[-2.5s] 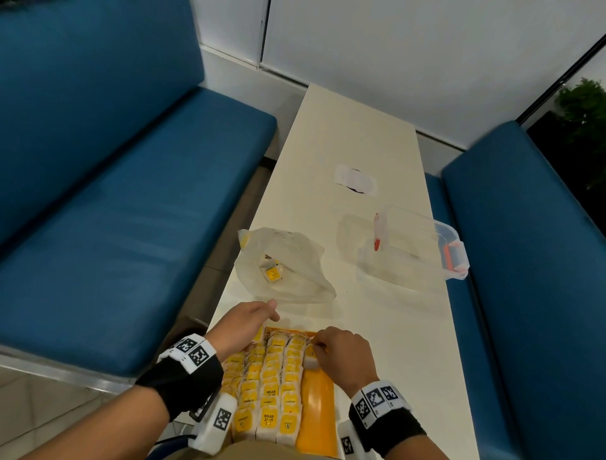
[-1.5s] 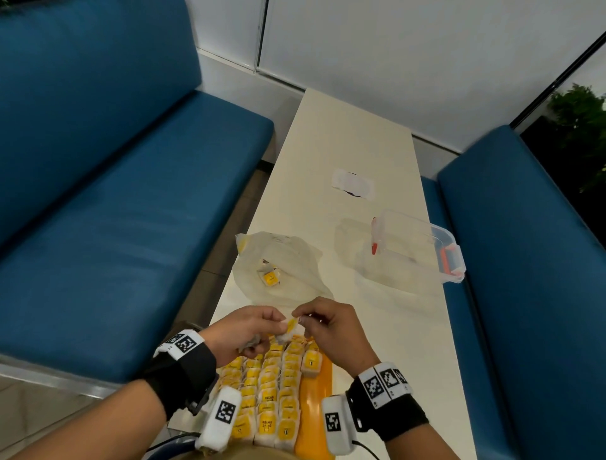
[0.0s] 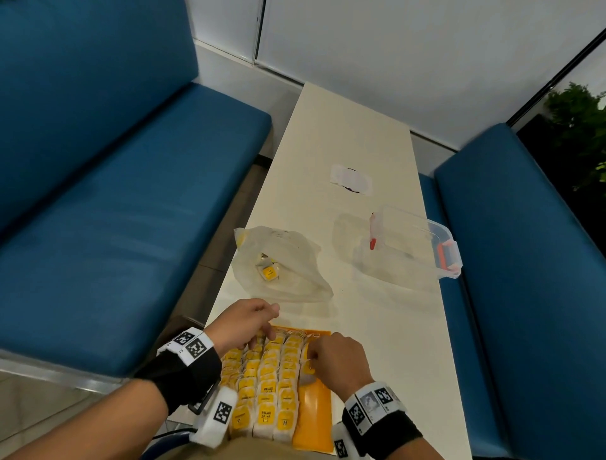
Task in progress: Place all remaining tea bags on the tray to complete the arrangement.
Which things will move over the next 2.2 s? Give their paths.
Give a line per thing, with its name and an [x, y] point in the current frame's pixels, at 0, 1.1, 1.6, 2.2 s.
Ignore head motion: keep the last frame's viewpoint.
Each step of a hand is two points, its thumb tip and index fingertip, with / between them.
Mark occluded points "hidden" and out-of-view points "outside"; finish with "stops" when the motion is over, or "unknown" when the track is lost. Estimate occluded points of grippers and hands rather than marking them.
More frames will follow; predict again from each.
left hand: [278, 303]/[279, 316] [287, 280]/[296, 300] [285, 322]/[282, 327] [292, 323]/[295, 322]
right hand: [320, 354]/[313, 354] [277, 334]/[269, 336] [304, 320]/[292, 304] [300, 315]/[301, 310]

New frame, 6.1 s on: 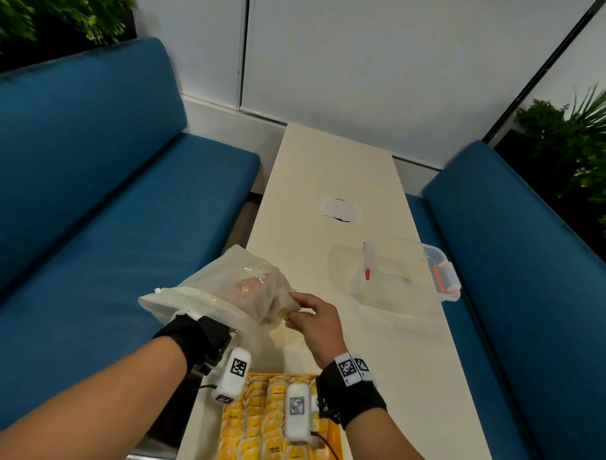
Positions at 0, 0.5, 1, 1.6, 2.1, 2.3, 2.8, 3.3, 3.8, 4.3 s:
translucent plastic bag: [225, 289] [231, 297] [229, 301] [232, 287] [283, 289] [284, 295] [277, 300] stops
bunch of tea bags: hidden hidden hidden [263, 313] [249, 341] [248, 368] [260, 370] [255, 366] [258, 362] [255, 367]
yellow-tagged tea bag: hidden hidden hidden hidden hidden hidden hidden [275, 360] [280, 350] [297, 366]
right hand: [290, 316]/[286, 297] [292, 309]/[291, 308] [291, 319]/[295, 316] [265, 325]/[273, 301] [324, 303]/[316, 302] [316, 322]/[312, 312] [265, 381]/[263, 352] [289, 359]/[282, 356] [293, 343]/[290, 340] [311, 355]/[304, 357]

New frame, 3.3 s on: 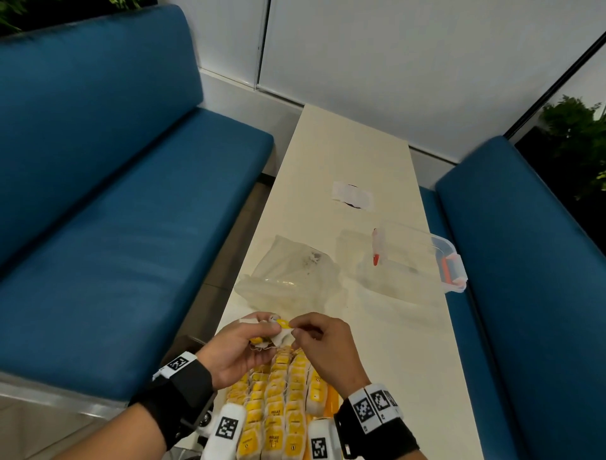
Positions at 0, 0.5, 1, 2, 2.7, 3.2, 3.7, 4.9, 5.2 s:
bunch of tea bags: [263, 335] [266, 331] [263, 336] [265, 337] [266, 338] [263, 336] [267, 338] [258, 349] [257, 349]
yellow-tagged tea bag: [283, 330] [288, 321] [304, 338] [314, 411] [314, 407] [314, 403] [313, 398] hidden hidden
yellow-tagged tea bag: hidden hidden hidden hidden hidden hidden [281, 336] [314, 414] hidden
left hand: [281, 328]/[281, 320] [286, 349]/[286, 326] [274, 346]/[277, 332] [275, 343]/[277, 332] [274, 344]/[276, 332] [272, 338]/[275, 330] [283, 331]/[289, 328] [274, 340]/[277, 337] [274, 341]/[276, 338]
right hand: [296, 331]/[289, 327] [300, 316]/[298, 313] [317, 329]/[311, 330] [329, 406]/[319, 408] [325, 386]/[319, 381] [306, 408]/[312, 406] [301, 353]/[283, 333] [329, 406]/[322, 408] [329, 390]/[322, 389]

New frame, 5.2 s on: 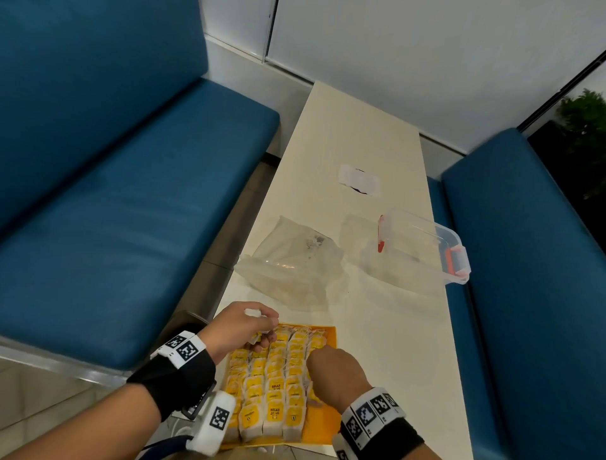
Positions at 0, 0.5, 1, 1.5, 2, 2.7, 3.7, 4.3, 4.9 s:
bunch of tea bags: [259, 328] [259, 329] [259, 328] [265, 332] [258, 336] hidden hidden [266, 328] [272, 334]
yellow-tagged tea bag: hidden hidden hidden [282, 330] [287, 325] [304, 329] [313, 400] [317, 386] hidden
yellow-tagged tea bag: hidden hidden hidden hidden hidden hidden hidden [296, 330] [286, 319]
left hand: [276, 322]/[279, 319] [275, 322]/[278, 319] [273, 298]/[281, 320] [274, 297]/[290, 321] [276, 308]/[289, 317] [298, 330]/[299, 315] [280, 334]/[279, 315] [277, 286]/[291, 312] [278, 285]/[296, 317]
right hand: [328, 371]/[320, 369] [314, 373]/[309, 366] [314, 373]/[314, 380] [287, 324]/[283, 315] [297, 321]/[295, 322] [320, 323]/[312, 325] [325, 372]/[318, 367] [291, 326]/[294, 319] [291, 321]/[281, 309]

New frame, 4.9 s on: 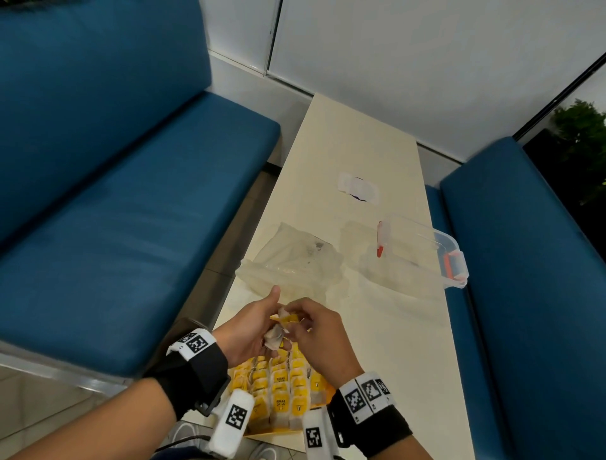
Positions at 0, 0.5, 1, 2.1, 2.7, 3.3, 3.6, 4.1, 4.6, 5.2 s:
yellow-tagged tea bag: [288, 318] [298, 318] [302, 314] [317, 397] [319, 391] [319, 391] [319, 391] [319, 391] [319, 391] hidden
yellow-tagged tea bag: hidden hidden hidden hidden [263, 318] [280, 320] [293, 311] [294, 311] [308, 317] [320, 413]
left hand: [280, 288]/[297, 319] [295, 323]/[296, 312] [303, 324]/[303, 320] [284, 301]/[288, 314] [269, 276]/[287, 301] [278, 312]/[291, 303] [283, 298]/[287, 298] [296, 314]/[290, 311] [309, 323]/[305, 321] [269, 332]/[278, 320]
right hand: [292, 322]/[283, 311] [299, 316]/[304, 312] [311, 316]/[309, 314] [323, 373]/[317, 372] [317, 357]/[311, 361] [289, 326]/[282, 318] [302, 316]/[301, 311] [302, 314]/[304, 289] [308, 323]/[308, 318] [336, 399]/[326, 399]

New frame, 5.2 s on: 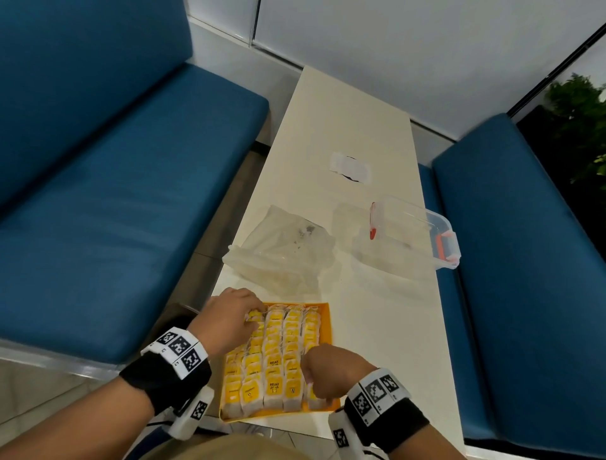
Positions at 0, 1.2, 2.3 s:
translucent plastic bag: [281, 249] [281, 249] [271, 239]
left hand: [260, 318]/[270, 306] [233, 316]/[231, 298] [239, 245]/[243, 234]
right hand: [329, 382]/[319, 382] [326, 330]/[333, 329] [274, 242]/[275, 230]

